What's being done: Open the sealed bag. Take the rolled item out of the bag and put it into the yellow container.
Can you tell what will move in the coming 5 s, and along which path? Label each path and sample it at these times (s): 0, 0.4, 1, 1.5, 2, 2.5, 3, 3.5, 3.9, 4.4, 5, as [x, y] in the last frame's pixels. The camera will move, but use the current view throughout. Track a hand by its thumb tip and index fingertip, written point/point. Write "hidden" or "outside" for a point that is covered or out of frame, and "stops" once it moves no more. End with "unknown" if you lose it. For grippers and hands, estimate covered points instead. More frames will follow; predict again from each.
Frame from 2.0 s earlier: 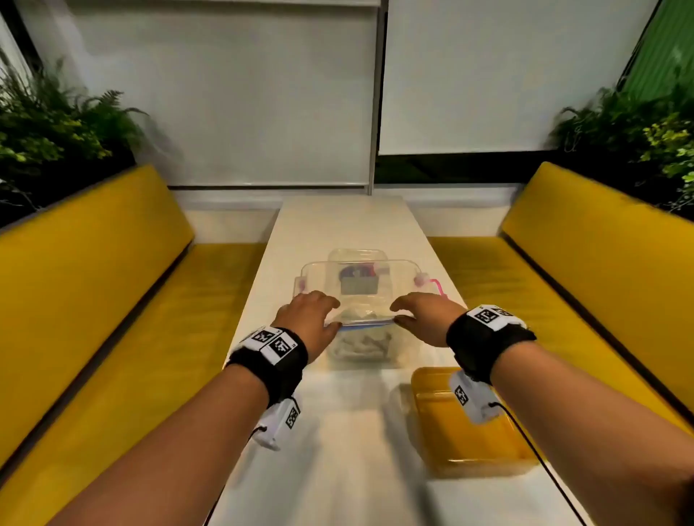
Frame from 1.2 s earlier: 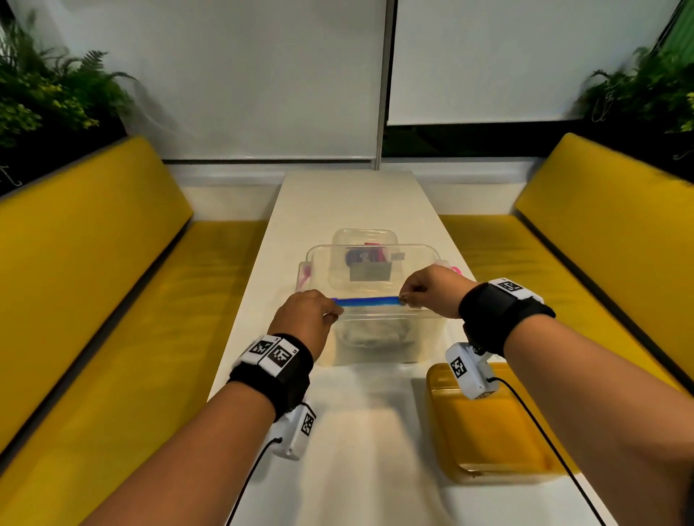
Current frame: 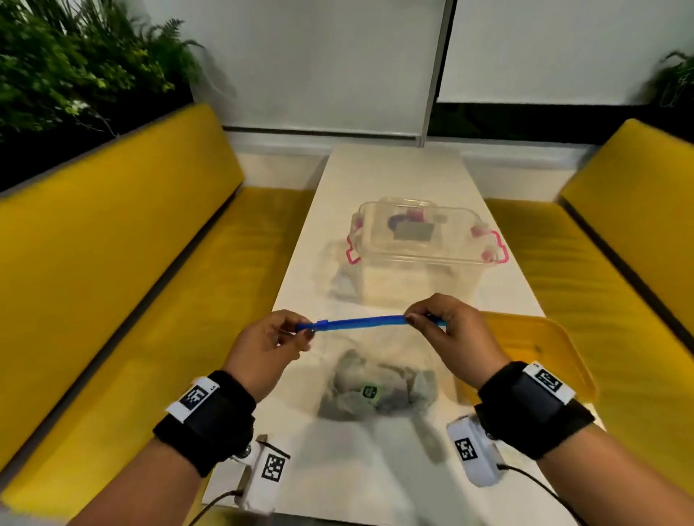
clear zip bag with blue seal: [375, 373] [374, 382] [355, 370] [362, 376] [371, 393] [361, 388] [360, 386] [357, 391] [351, 399] [352, 386] [345, 383]
left hand: [308, 334]/[310, 327] [316, 334]/[321, 331] [282, 324]/[284, 321] [302, 335]/[305, 338] [358, 400]/[349, 401] [361, 336]/[363, 353] [325, 337]/[323, 337] [341, 362]/[360, 358] [336, 373]/[347, 345] [335, 372]/[350, 386] [325, 423]/[336, 350]
right hand: [409, 315]/[405, 319] [332, 335]/[330, 325] [421, 325]/[419, 313] [411, 338]/[436, 377] [390, 337]/[388, 351] [373, 340]/[377, 355] [394, 356]/[401, 361] [379, 379]/[363, 386] [368, 398]/[368, 362] [357, 417]/[367, 363] [340, 403]/[330, 391]

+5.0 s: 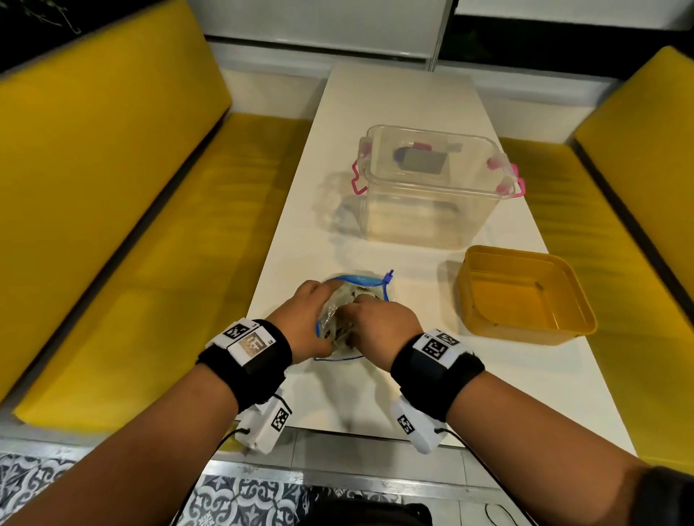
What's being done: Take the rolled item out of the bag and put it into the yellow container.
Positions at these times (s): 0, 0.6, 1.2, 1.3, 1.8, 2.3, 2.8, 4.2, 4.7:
clear zip bag with blue seal: [349, 312] [356, 298] [360, 301] [380, 299] stops
bunch of rolled white tea bags: hidden [362, 293] [405, 273] [414, 265] [466, 268] [470, 300] [460, 299] [462, 279] [463, 279]
left hand: [332, 347]/[343, 279] [341, 326]/[340, 260] [354, 239]/[358, 245] [369, 222]/[369, 226] [497, 260]/[472, 245] [479, 304]/[475, 296] [466, 299]/[463, 289] [479, 284]/[481, 264] [480, 273]/[474, 257]
right hand: [347, 329]/[337, 319] [374, 288]/[369, 278] [408, 260]/[418, 270] [417, 253]/[425, 262] [461, 252]/[457, 257] [506, 275]/[509, 288] [506, 328]/[492, 328] [533, 258]/[526, 256] [520, 251]/[515, 258]

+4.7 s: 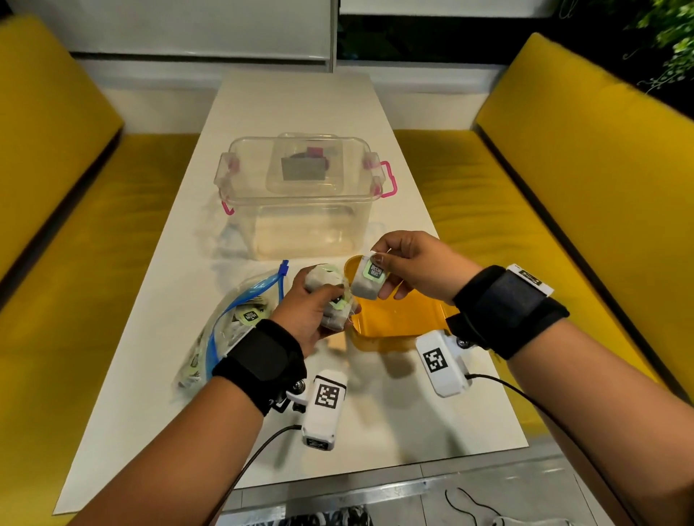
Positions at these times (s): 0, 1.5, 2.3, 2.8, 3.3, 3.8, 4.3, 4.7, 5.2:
bunch of rolled white tea bags: [330, 293] [351, 287] [343, 308] [342, 309] [333, 300] [335, 284] [334, 289] [340, 290] [339, 286]
rolled tea bag with green tag: [370, 277] [383, 267] [362, 281] [360, 278] [359, 276] [359, 276] [359, 276] hidden hidden
rolled tea bag with green tag: hidden hidden hidden hidden hidden hidden [374, 256] [358, 255] [358, 250]
left hand: [343, 284]/[339, 268] [364, 285]/[362, 264] [352, 308]/[349, 307] [351, 307]/[350, 305] [348, 295]/[341, 285] [356, 269]/[350, 271] [350, 277]/[346, 278] [355, 275]/[352, 270] [358, 272]/[350, 273]
right hand: [373, 257]/[368, 266] [382, 247]/[380, 247] [361, 268]/[359, 270] [367, 264]/[365, 265] [359, 251]/[364, 249] [359, 275]/[360, 273] [374, 234]/[362, 236] [355, 243]/[350, 231] [362, 243]/[364, 231]

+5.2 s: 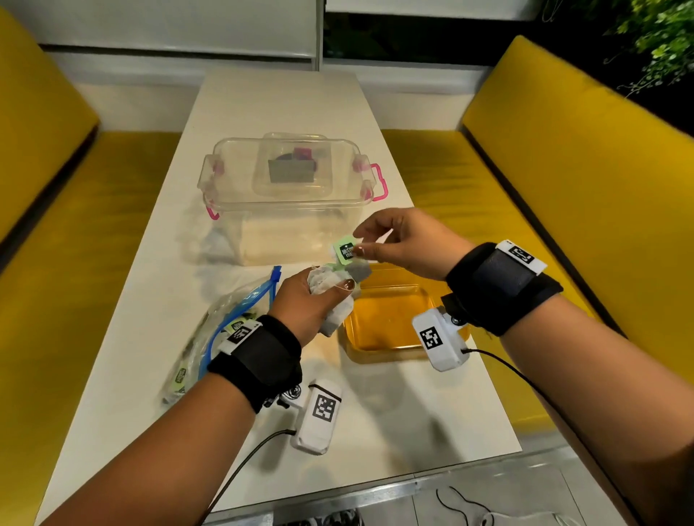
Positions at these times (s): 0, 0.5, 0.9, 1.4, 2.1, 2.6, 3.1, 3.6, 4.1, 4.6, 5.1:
bunch of rolled white tea bags: [331, 294] [333, 298] [325, 292] [299, 298] [305, 305] [328, 298] [316, 300] [328, 314] [322, 312] [293, 319] [287, 328]
rolled tea bag with green tag: [351, 258] [359, 271] [359, 270] [353, 296] [351, 295] [351, 295] [351, 295] hidden hidden hidden hidden
rolled tea bag with green tag: hidden hidden hidden hidden hidden hidden [353, 275] [363, 279] [349, 281] [352, 298] [349, 299]
left hand: [351, 280]/[343, 280] [351, 289]/[349, 292] [350, 283]/[340, 279] [315, 286]/[309, 290] [310, 296]/[314, 290] [340, 284]/[338, 275] [327, 273]/[332, 280] [348, 295]/[347, 292] [339, 294]/[333, 288] [297, 303]/[269, 309] [304, 315]/[292, 317]
right hand: [354, 251]/[356, 238] [360, 254]/[356, 250] [369, 253]/[363, 252] [355, 285]/[355, 284] [346, 255]/[350, 254] [354, 281]/[349, 265] [367, 255]/[365, 256] [360, 255]/[358, 256] [353, 260]/[346, 257] [355, 283]/[355, 280] [346, 282]/[352, 278]

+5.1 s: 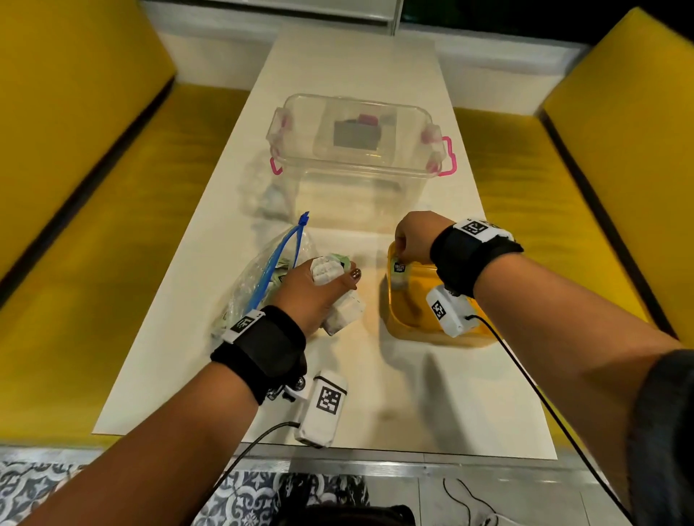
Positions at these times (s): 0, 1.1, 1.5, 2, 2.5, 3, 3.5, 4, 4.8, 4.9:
bunch of rolled white tea bags: [336, 289] [353, 259] [362, 262] [375, 269] [351, 271] [336, 282] [343, 283] [384, 273] [362, 251] [360, 252]
rolled tea bag with green tag: hidden [376, 267] [426, 246] [423, 251] [418, 272] [400, 280] [405, 285] stops
left hand: [355, 278]/[342, 278] [360, 242]/[372, 244] [382, 240]/[385, 242] [400, 265]/[390, 257] [383, 256]/[365, 263] [363, 269]/[350, 276] [371, 271]/[359, 275] [405, 276]/[410, 261] [374, 245]/[384, 238] [370, 248]/[378, 241]
right hand: [398, 256]/[404, 253] [387, 254]/[382, 251] [428, 218]/[404, 223] [416, 225]/[409, 228] [414, 253]/[414, 251] [399, 266]/[401, 263] [401, 253]/[404, 250] [384, 256]/[389, 249] [419, 252]/[396, 252] [416, 251]/[400, 246]

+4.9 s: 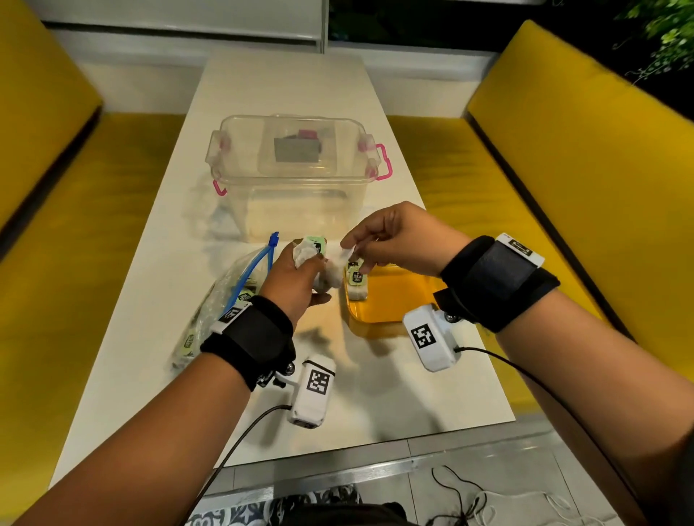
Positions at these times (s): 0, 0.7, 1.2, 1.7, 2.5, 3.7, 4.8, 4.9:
bunch of rolled white tea bags: [311, 259] [325, 277] [307, 272] [293, 287] [308, 283] [324, 270] [309, 259] [299, 253]
rolled tea bag with green tag: [337, 265] [360, 259] [366, 257] [357, 288] stops
rolled tea bag with green tag: hidden hidden hidden hidden hidden [341, 267] [350, 261] [338, 243]
left hand: [321, 254]/[326, 246] [354, 276]/[350, 267] [329, 268]/[326, 262] [313, 277]/[310, 277] [323, 290]/[323, 275] [311, 234]/[342, 238] [335, 266]/[333, 248] [327, 260]/[324, 242]
right hand: [361, 251]/[346, 249] [353, 233]/[347, 240] [366, 246]/[367, 240] [357, 276]/[359, 274] [329, 247]/[334, 248] [348, 249]/[344, 245] [338, 234]/[338, 226] [337, 236]/[343, 221]

